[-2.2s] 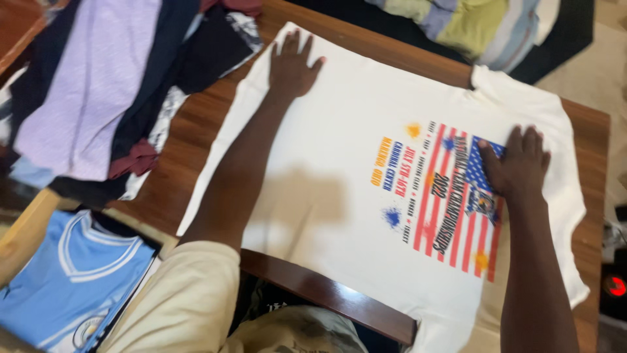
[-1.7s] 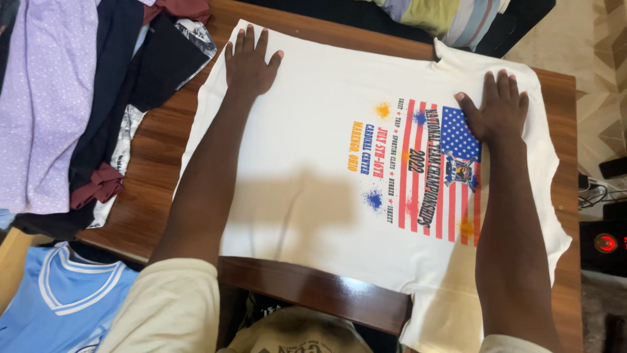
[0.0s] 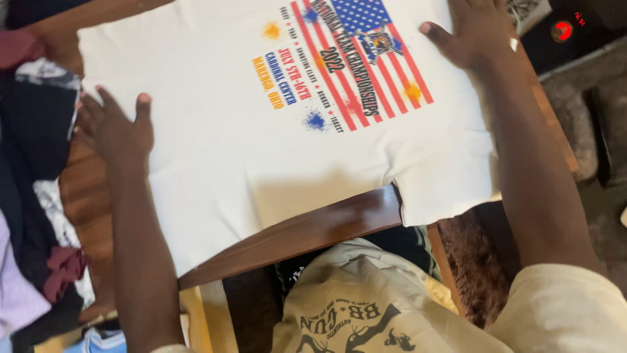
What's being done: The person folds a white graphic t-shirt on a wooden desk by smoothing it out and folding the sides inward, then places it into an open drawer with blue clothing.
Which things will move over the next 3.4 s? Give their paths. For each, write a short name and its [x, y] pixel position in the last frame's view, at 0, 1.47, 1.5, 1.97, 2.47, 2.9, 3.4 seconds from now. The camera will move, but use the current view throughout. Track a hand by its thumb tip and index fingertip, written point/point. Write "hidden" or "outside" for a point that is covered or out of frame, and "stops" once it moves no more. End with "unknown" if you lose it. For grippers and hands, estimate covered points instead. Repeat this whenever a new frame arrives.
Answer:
left hand: [146, 95]/[96, 86] [196, 229]/[150, 212] [195, 234]/[150, 215] [191, 243]/[148, 229] [168, 191]/[114, 188] [212, 203]/[165, 194] [201, 206]/[167, 198]
right hand: [426, 30]/outside [296, 253]/[284, 187] [295, 256]/[284, 190] [300, 255]/[288, 196] [306, 250]/[294, 194] [418, 171]/[448, 117] [453, 165]/[496, 120]

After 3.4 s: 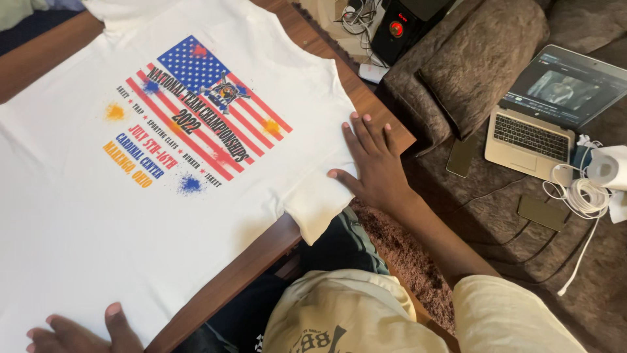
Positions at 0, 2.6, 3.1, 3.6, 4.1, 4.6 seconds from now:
white graphic t-shirt: [142, 167] [234, 130] [204, 134] [144, 164] [161, 162] [149, 163]
right hand: [330, 173]/[349, 125] [334, 264]/[330, 238] [322, 207]/[328, 158] [344, 203]/[379, 179] [359, 184]/[368, 181] [338, 124]/[337, 121]

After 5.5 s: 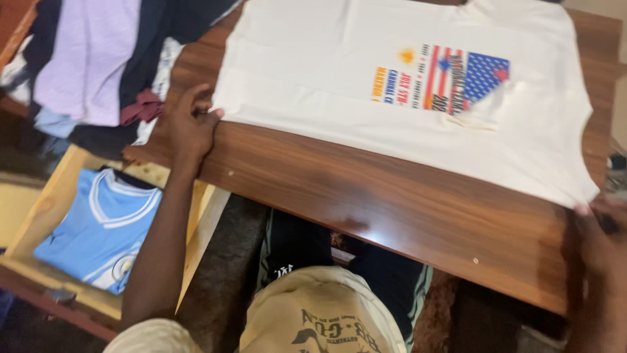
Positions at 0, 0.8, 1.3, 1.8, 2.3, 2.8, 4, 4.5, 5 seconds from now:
white graphic t-shirt: [402, 83] [408, 103] [404, 95] [399, 111] [387, 103] [376, 94] [382, 92] [397, 107] [366, 96]
left hand: [222, 113]/[208, 89] [249, 74]/[253, 59] [246, 55]/[245, 49] [311, 138]/[300, 97] [212, 105]/[199, 100] [207, 109]/[205, 103] [206, 99]/[195, 94] [247, 115]/[240, 99] [248, 126]/[224, 112]
right hand: [581, 213]/[590, 213] [489, 145]/[497, 127] [500, 145]/[509, 139] [365, 203]/[384, 151] [316, 154]/[323, 114] [248, 89]/[250, 71] [229, 52]/[228, 46] [269, 146]/[275, 109] [539, 250]/[563, 240]

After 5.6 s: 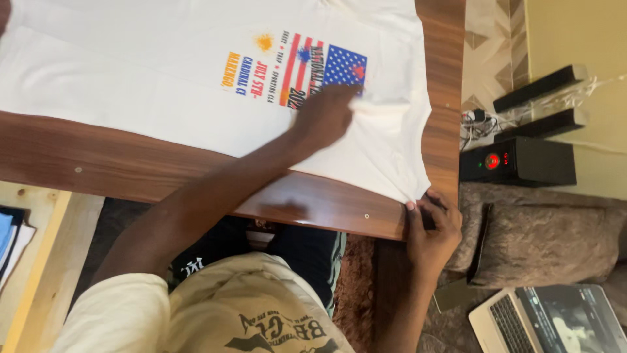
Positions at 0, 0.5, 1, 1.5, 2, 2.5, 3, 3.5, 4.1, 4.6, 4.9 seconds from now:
white graphic t-shirt: [235, 74] [249, 75] [256, 71] [251, 69] [248, 69] [251, 63] [251, 57] [246, 73] [246, 73] [244, 70] [245, 88]
left hand: [352, 110]/[359, 86] [396, 144]/[406, 145] [380, 123]/[387, 104] [323, 106]/[321, 91] [309, 83]/[307, 61] [368, 93]/[376, 75] [361, 119]/[365, 94] [330, 133]/[308, 85] [134, 80]/[101, 45] [109, 67]/[86, 33] [104, 106]/[78, 70]
right hand: [411, 205]/[420, 201] [418, 196]/[425, 200] [407, 194]/[424, 194] [328, 122]/[373, 99] [323, 121]/[374, 100] [313, 149]/[365, 116] [337, 145]/[361, 116] [342, 124]/[373, 97] [358, 132]/[386, 107] [352, 134]/[388, 106] [355, 152]/[390, 124]

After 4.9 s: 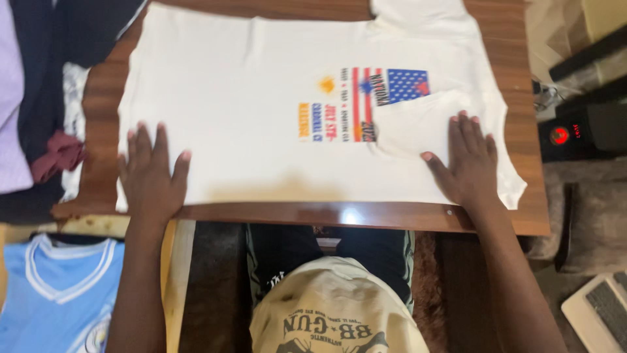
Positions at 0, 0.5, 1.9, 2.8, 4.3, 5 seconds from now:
white graphic t-shirt: [318, 116] [318, 118] [305, 126] [299, 117] [311, 148] [305, 148]
left hand: [188, 153]/[160, 126] [224, 111]/[193, 81] [209, 114]/[182, 88] [127, 66]/[115, 57] [421, 169]/[434, 155] [445, 190]/[451, 185]
right hand: [425, 153]/[457, 118] [429, 96]/[460, 63] [457, 41]/[475, 17] [473, 69]/[480, 56] [490, 91]/[488, 78] [491, 77]/[504, 81]

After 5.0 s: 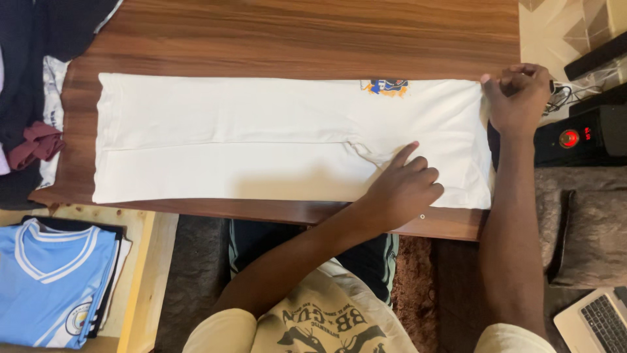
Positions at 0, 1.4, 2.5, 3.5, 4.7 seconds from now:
white graphic t-shirt: [294, 140] [274, 154] [294, 135] stops
left hand: [428, 195]/[434, 191] [73, 151]/[92, 150] [172, 71]/[134, 43] [161, 80]/[120, 53] [167, 65]/[136, 45]
right hand: [490, 83]/[502, 88] [337, 159]/[335, 152] [250, 131]/[263, 76] [250, 129]/[264, 75] [466, 85]/[480, 83]

